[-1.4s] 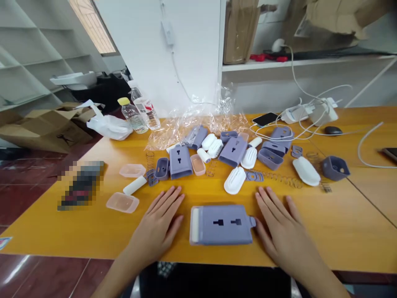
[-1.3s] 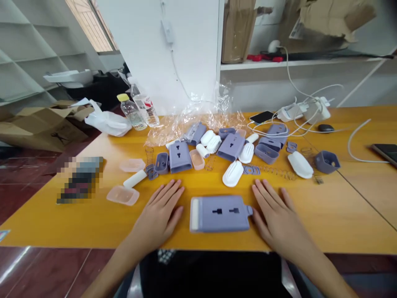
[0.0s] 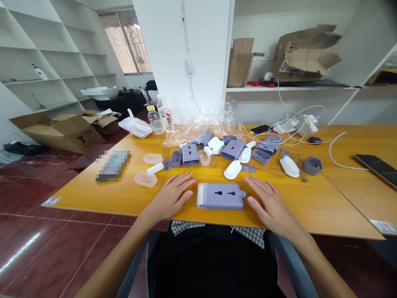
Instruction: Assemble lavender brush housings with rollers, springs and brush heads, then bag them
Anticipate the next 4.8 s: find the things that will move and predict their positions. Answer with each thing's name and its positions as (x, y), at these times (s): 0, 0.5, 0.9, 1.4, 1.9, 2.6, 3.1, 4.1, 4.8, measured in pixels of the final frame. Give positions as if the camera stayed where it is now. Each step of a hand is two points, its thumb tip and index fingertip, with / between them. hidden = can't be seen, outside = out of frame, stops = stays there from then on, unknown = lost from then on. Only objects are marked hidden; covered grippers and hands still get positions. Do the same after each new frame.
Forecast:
lavender brush housing with clear cap: (220, 196) (221, 194) (212, 185) stops
left hand: (191, 192)/(197, 181) (195, 207)/(201, 197) (196, 196)/(196, 174) stops
right hand: (249, 197)/(243, 179) (237, 207)/(233, 186) (227, 196)/(223, 176) (236, 196)/(232, 175) (235, 195)/(230, 175) (237, 188)/(243, 172) (238, 187)/(240, 170) (235, 173)/(230, 167) (236, 172)/(232, 160)

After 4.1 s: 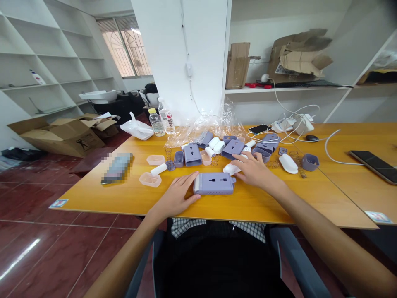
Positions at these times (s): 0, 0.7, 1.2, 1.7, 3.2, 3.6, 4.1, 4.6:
lavender brush housing with clear cap: (213, 184) (213, 184) (225, 188) (230, 192) (227, 185) stops
white oval brush head: (231, 168) (235, 166) (231, 169) (234, 176) (233, 178) (232, 180) stops
left hand: (199, 194)/(200, 173) (200, 194)/(200, 173) (210, 198)/(213, 175) (221, 202)/(217, 180) (219, 195)/(216, 175) stops
right hand: (237, 171)/(231, 166) (238, 170)/(233, 160) (234, 173)/(230, 167) (236, 181)/(232, 174) (238, 183)/(237, 171) (238, 184)/(235, 173) (235, 184)/(233, 174) (234, 185)/(231, 172)

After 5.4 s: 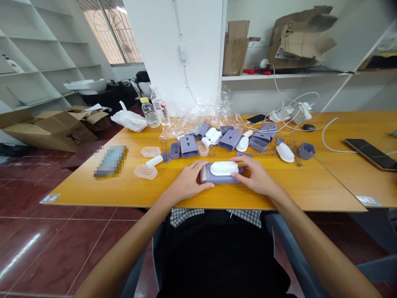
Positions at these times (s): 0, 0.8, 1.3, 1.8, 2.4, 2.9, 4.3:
lavender brush housing with clear cap: (220, 175) (219, 173) (219, 173) (219, 173) (207, 171) (199, 163) (199, 163)
white oval brush head: (224, 168) (222, 167) (222, 167) (222, 167) (210, 165) (200, 157) (202, 156)
small lavender plastic plate: (244, 154) (244, 154) (244, 154) (244, 154) (244, 154) (244, 154) (227, 186)
long metal wire spring: (266, 158) (266, 158) (266, 158) (266, 158) hidden hidden (250, 175)
left hand: (214, 184)/(212, 163) (195, 180)/(196, 167) (194, 180)/(196, 168) (197, 185)/(206, 172) (193, 179)/(194, 173) (186, 172)/(188, 163) (223, 191)/(224, 183)
right hand: (232, 173)/(230, 162) (243, 179)/(239, 167) (243, 179)/(239, 167) (243, 179)/(239, 167) (246, 168)/(242, 166) (256, 161)/(250, 151) (255, 175)/(247, 172)

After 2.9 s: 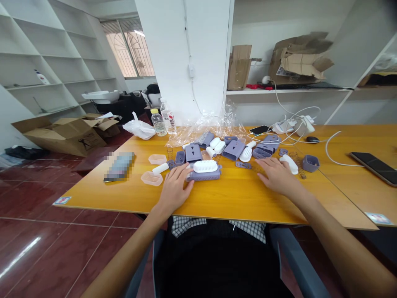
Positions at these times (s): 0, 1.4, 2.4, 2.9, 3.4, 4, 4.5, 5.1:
small lavender plastic plate: (243, 165) (231, 196) stops
long metal wire spring: hidden (254, 186) (254, 193) (260, 193) (257, 192) (259, 195) (258, 196) (248, 184)
left hand: (191, 180)/(194, 172) (227, 201)/(228, 193) (230, 205)/(230, 197) (229, 202)/(228, 196) (229, 201)/(227, 196) (230, 201)/(225, 197) (230, 201)/(230, 196) (228, 200)/(230, 197)
right hand: (260, 172)/(254, 162) (259, 186)/(252, 182) (233, 201)/(233, 194) (234, 200)/(238, 195) (237, 200)/(234, 195) (243, 203)/(238, 200) (236, 203)/(239, 199) (238, 201)/(234, 193)

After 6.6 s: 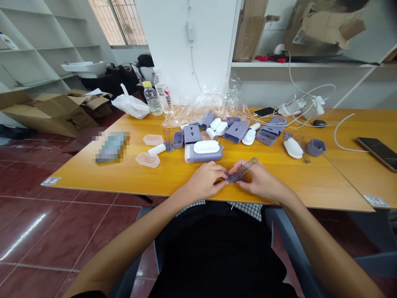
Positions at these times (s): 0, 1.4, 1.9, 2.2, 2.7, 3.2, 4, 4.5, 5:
long metal wire spring: (246, 167) (255, 172) (249, 168) (249, 169) (253, 169) (251, 169) (252, 162) (251, 164) (248, 165)
right hand: (239, 182)/(231, 175) (240, 181)/(241, 177) (236, 180)/(235, 176) (235, 179)/(235, 175) (233, 178)/(240, 175) (238, 179)/(238, 174) (240, 180)/(237, 173) (241, 181)/(235, 175) (237, 180)/(234, 173)

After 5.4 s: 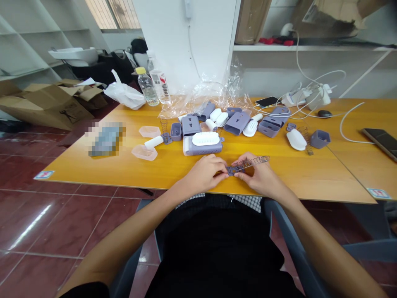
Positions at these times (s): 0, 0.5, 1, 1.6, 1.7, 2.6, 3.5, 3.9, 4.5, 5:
long metal wire spring: (251, 163) (253, 166) (253, 167) (244, 159) (234, 153) (240, 154) (232, 152) stops
left hand: (229, 175)/(227, 177) (229, 175)/(227, 178) (227, 174)/(229, 170) (230, 174)/(231, 175) (230, 174)/(231, 175) (230, 173)/(229, 176) (225, 172)/(225, 175) stops
right hand: (235, 173)/(235, 167) (235, 172)/(237, 168) (232, 172)/(238, 170) (232, 173)/(239, 171) (232, 174)/(239, 171) (237, 175)/(240, 171) (239, 176)/(235, 176) (238, 175)/(235, 179) (238, 174)/(236, 178) (232, 176)/(235, 170)

